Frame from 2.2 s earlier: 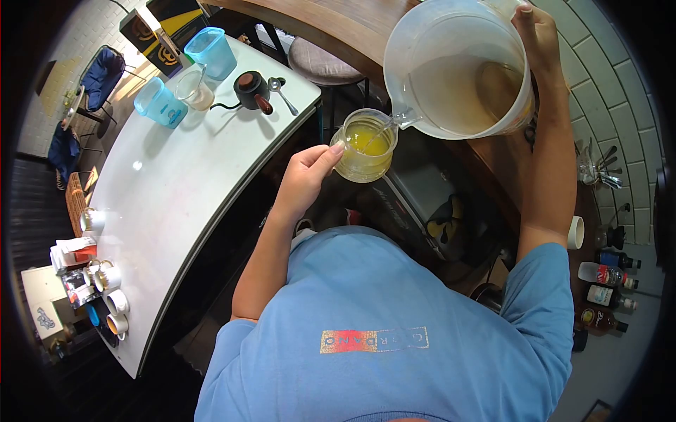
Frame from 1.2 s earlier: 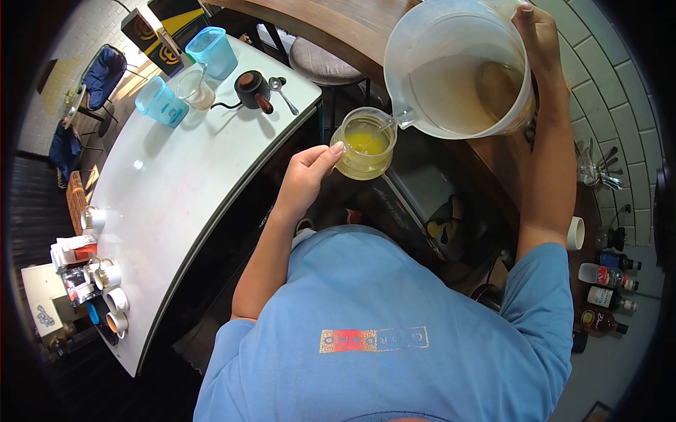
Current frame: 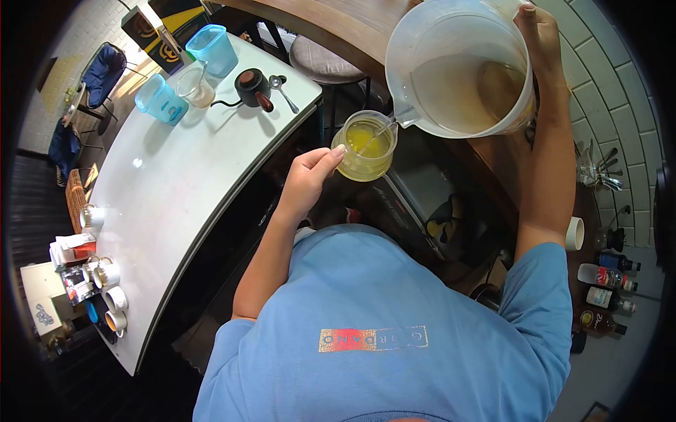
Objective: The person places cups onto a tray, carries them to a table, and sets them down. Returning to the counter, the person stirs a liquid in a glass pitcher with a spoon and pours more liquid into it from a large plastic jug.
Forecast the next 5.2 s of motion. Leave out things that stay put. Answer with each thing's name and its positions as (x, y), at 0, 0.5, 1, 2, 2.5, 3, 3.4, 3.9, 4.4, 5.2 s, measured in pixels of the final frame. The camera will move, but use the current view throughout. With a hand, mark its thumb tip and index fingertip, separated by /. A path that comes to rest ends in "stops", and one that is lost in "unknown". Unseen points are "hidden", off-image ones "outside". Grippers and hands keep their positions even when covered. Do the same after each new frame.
right hand: (524, 5)/(516, 29) (525, 4)/(515, 29) (539, 16)/(518, 27) (527, 4)/(516, 29) (530, 9)/(514, 26) outside/(515, 29) (524, 0)/(517, 29) (531, 7)/(514, 25) (517, 4)/(506, 22) (530, 8)/(515, 25)

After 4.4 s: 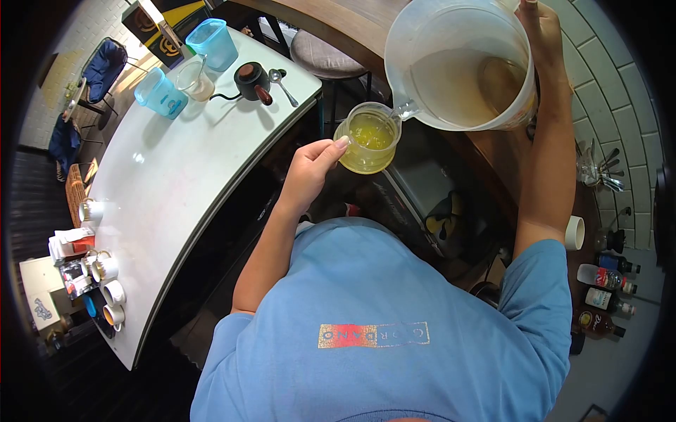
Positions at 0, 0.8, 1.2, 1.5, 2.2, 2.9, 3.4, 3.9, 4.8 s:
right hand: (519, 0)/(508, 18) (532, 5)/(517, 22) outside/(519, 24) (537, 8)/(519, 22) outside/(517, 23) outside/(520, 24) outside/(519, 23) outside/(515, 21) outside/(515, 22)

